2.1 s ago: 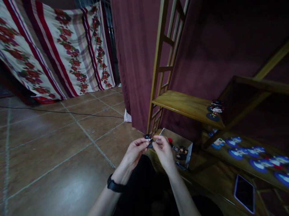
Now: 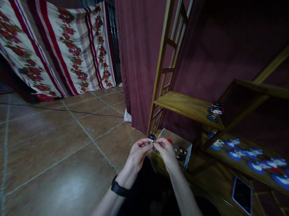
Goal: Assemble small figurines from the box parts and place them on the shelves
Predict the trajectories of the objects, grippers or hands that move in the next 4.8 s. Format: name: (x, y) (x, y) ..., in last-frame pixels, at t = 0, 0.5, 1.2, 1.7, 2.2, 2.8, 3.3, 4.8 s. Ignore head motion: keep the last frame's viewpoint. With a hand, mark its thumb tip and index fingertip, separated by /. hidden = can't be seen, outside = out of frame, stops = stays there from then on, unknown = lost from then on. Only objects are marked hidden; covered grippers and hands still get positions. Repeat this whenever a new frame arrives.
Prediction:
left hand: (153, 145)/(151, 141) (154, 145)/(151, 141) (156, 143)/(154, 139) (152, 142)/(149, 136) (151, 145)/(151, 139) (151, 146)/(149, 141) (152, 148)/(152, 143) (157, 146)/(159, 146)
right hand: (155, 142)/(155, 142) (155, 142)/(155, 143) (156, 142)/(158, 142) (156, 146)/(158, 138) (155, 146)/(156, 142) (157, 150)/(159, 141) (155, 149)/(157, 141) (159, 151)/(161, 141)

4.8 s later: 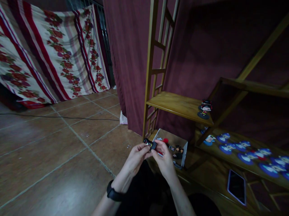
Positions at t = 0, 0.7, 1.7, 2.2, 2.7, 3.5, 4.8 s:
black-haired doll figurine on a round base: (149, 143) (153, 143) (155, 143) (154, 141) (159, 137) (164, 133) (172, 113)
left hand: (151, 147)/(154, 146) (152, 146)/(153, 144) (154, 147)/(154, 144) (153, 145)/(153, 141) (158, 145)/(158, 138) (162, 141)/(163, 134) (174, 122)/(171, 108)
right hand: (153, 151)/(155, 141) (157, 148)/(157, 142) (157, 146)/(155, 140) (158, 147)/(158, 138) (162, 145)/(163, 137) (165, 142)/(168, 136) (176, 117)/(178, 107)

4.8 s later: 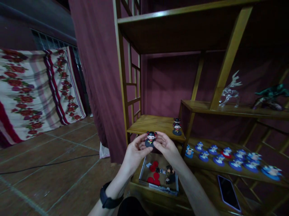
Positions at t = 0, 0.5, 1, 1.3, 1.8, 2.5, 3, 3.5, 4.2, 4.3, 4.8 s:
black-haired doll figurine on a round base: (150, 139) (144, 127) (136, 122) stops
black-haired doll figurine: (168, 179) (168, 179) (168, 179) (168, 179) (168, 179) (168, 179) (168, 179) (168, 178) (176, 189) (178, 194) (183, 209)
left hand: (153, 149)/(149, 135) (142, 138)/(136, 126) (122, 148)/(119, 140) (120, 152)/(119, 145) (122, 156)/(120, 150) (125, 165)/(124, 160) (129, 187)/(127, 183) (119, 202)/(118, 198) (137, 195)/(136, 191) (143, 190)/(142, 186) (173, 179)/(176, 176)
right hand: (154, 143)/(155, 133) (142, 130)/(143, 126) (135, 125)/(136, 122) (135, 126)/(136, 123) (134, 128)/(136, 120) (149, 133)/(147, 124) (172, 169)/(168, 166) (167, 180)/(165, 174) (176, 192)/(175, 184) (177, 197)/(176, 189) (183, 214)/(182, 207)

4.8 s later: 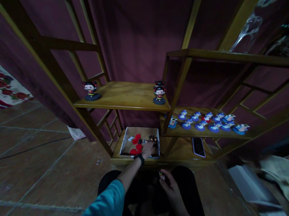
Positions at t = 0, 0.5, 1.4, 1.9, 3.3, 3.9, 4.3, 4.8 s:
black-haired doll figurine: (162, 176) (167, 179) (134, 163) (132, 169) (132, 169) (129, 172) (125, 173) (130, 169)
dark round figurine base: (155, 145) (155, 143) (127, 163) (123, 169) (123, 171) (121, 175) (120, 175) (123, 172)
left hand: (154, 148)/(157, 145) (156, 148)/(159, 144) (123, 166)/(123, 162) (120, 171)/(123, 168) (123, 176)/(125, 168) (122, 178)/(124, 173) (121, 176)/(123, 173) (123, 174)/(123, 171)
right hand: (162, 179)/(162, 172) (167, 181)/(165, 177) (133, 166)/(134, 156) (133, 171)/(131, 161) (132, 170)/(132, 163) (131, 172)/(127, 167) (130, 172)/(123, 167) (130, 169)/(127, 164)

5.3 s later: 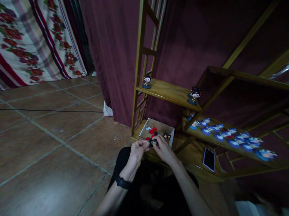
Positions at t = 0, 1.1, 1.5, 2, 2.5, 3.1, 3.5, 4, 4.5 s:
black-haired doll figurine: (155, 142) (151, 137) (151, 137) (151, 137) (152, 136) (153, 136) (153, 138) stops
dark round figurine base: (150, 143) (150, 143) (150, 143) (150, 143) (151, 142) (151, 142) (150, 138) stops
left hand: (151, 143)/(150, 144) (149, 139)/(149, 139) (150, 140)/(150, 140) (149, 140)/(149, 140) (150, 140)/(150, 140) (151, 139)/(149, 139) stops
right hand: (155, 145)/(152, 141) (152, 141)/(152, 138) (152, 142)/(152, 140) (153, 141)/(152, 140) (153, 141)/(153, 140) (152, 141)/(153, 139) (153, 140)/(153, 137) (152, 141)/(153, 137) (151, 141)/(153, 135)

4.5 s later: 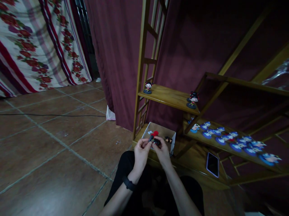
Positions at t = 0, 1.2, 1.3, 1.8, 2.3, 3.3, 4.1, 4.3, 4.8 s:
black-haired doll figurine: (156, 142) (150, 138) (150, 138) (151, 138) (154, 140) (156, 139) (148, 136) (149, 136) (151, 134)
dark round figurine base: (151, 139) (149, 143) (150, 144) (151, 145) (154, 147) (155, 146) (152, 141) (152, 141) (154, 139)
left hand: (152, 143)/(149, 141) (147, 141)/(147, 142) (147, 141)/(148, 141) (150, 143)/(150, 139) (153, 146)/(154, 142) (154, 145)/(154, 142) (150, 142)/(149, 138) (151, 142)/(150, 138) (153, 139)/(151, 134)

